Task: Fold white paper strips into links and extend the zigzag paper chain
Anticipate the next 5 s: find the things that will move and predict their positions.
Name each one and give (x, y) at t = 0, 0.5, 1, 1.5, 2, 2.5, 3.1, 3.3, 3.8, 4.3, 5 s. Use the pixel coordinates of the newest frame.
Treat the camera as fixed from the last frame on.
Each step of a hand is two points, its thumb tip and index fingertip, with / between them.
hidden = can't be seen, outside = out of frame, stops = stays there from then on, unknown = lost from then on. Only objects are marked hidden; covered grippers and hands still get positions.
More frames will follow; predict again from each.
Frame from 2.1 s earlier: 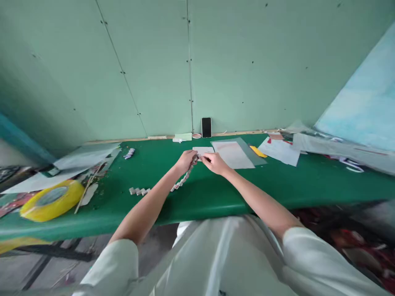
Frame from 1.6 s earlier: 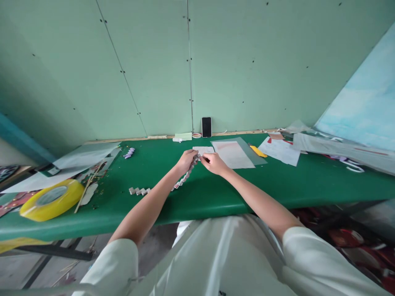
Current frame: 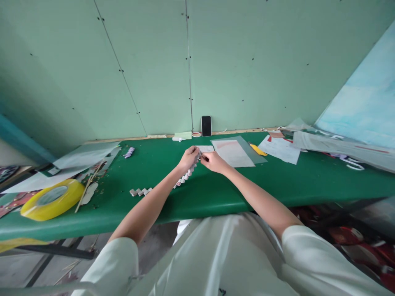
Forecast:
left hand: (200, 148)/(198, 153) (200, 148)/(198, 153) (199, 149)/(199, 151) (198, 149)/(198, 150) (194, 145)/(192, 147) (198, 144)/(195, 148) (198, 146)/(195, 150) (197, 148)/(195, 152) (198, 149)/(197, 153) (200, 149)/(198, 154) (198, 147)/(196, 151)
right hand: (201, 159)/(208, 162) (201, 160)/(208, 162) (200, 157)/(209, 161) (201, 156)/(207, 160) (199, 154)/(201, 159) (200, 153)/(202, 158) (200, 154)/(205, 158) (199, 155)/(204, 157) (197, 159)/(203, 154) (197, 161)/(199, 160) (198, 153)/(199, 159)

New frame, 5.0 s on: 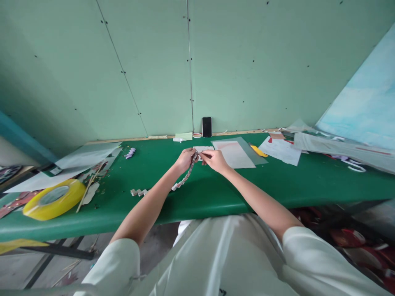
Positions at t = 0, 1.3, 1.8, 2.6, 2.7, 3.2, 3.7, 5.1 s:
right hand: (199, 154)/(199, 160) (200, 157)/(207, 165) (199, 158)/(207, 165) (200, 160)/(207, 165) (201, 160)/(206, 165) (202, 157)/(208, 163) (201, 154)/(202, 153) (202, 150)/(203, 149)

